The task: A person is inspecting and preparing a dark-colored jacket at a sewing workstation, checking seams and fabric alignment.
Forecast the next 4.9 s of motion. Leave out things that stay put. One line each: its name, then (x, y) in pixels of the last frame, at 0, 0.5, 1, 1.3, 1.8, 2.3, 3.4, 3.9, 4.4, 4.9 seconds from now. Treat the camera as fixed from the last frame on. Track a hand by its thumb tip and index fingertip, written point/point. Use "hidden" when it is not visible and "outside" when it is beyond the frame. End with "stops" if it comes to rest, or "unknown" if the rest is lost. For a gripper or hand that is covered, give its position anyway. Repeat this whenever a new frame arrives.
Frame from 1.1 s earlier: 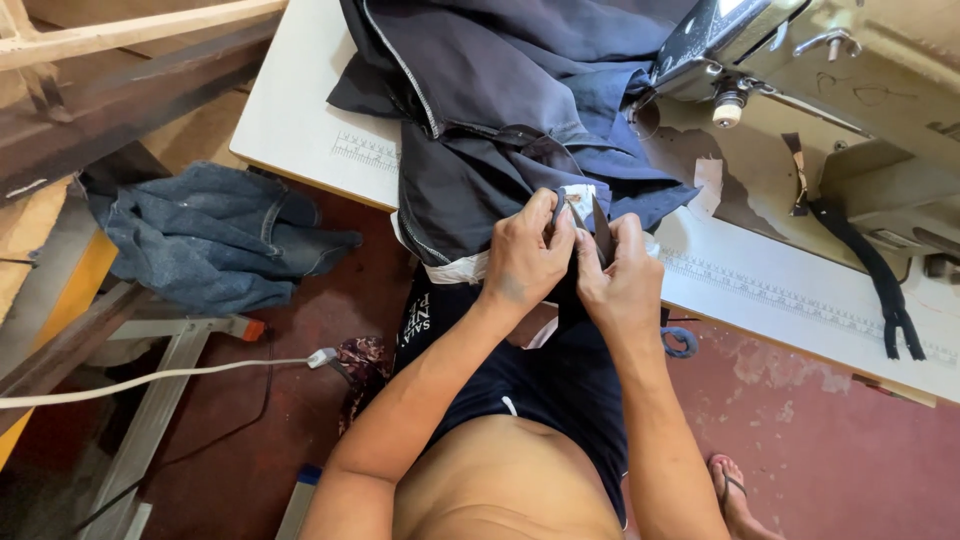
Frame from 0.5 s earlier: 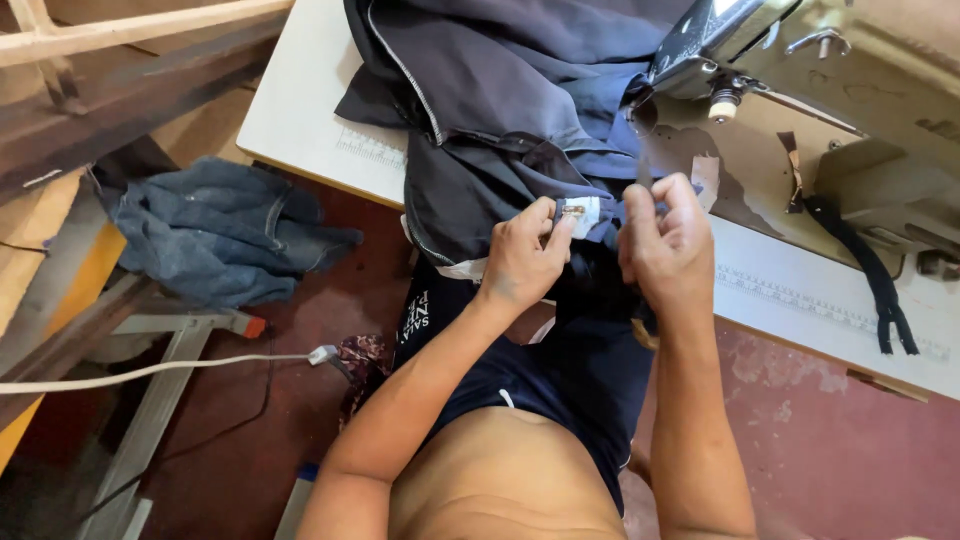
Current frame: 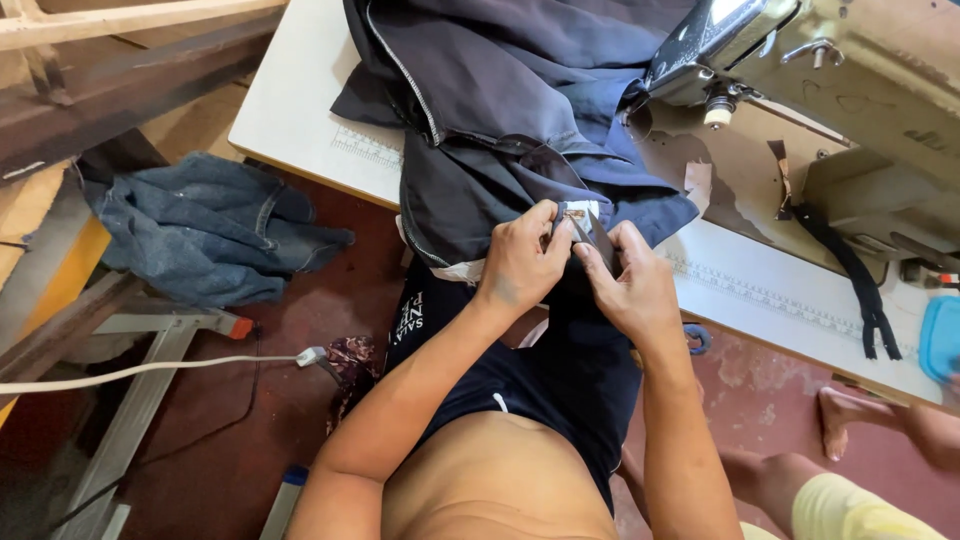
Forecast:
dark navy jacket: (518, 132) (514, 136) (517, 138) (518, 130) (519, 132) (516, 134) (512, 138) (516, 146) (521, 160) (521, 149)
blue-handled scissors: (630, 280) (629, 280) (675, 264) (637, 282) (635, 284) (636, 284) (652, 255) (646, 253) (647, 255) (712, 222)
left hand: (568, 224)/(560, 236) (570, 224)/(562, 233) (577, 224)/(565, 230) (578, 225)/(564, 236) (578, 227)/(566, 239) (581, 228)/(570, 238) (556, 236)/(555, 224) (558, 237)/(549, 230) (554, 241)/(546, 241) (549, 238)/(526, 249)
right hand: (581, 249)/(602, 257) (582, 246)/(601, 257) (645, 214)/(648, 234) (590, 249)/(606, 260) (591, 247)/(602, 261) (595, 247)/(603, 260) (579, 233)/(591, 237) (575, 231)/(587, 234) (581, 220)/(595, 228) (680, 167)/(690, 158)

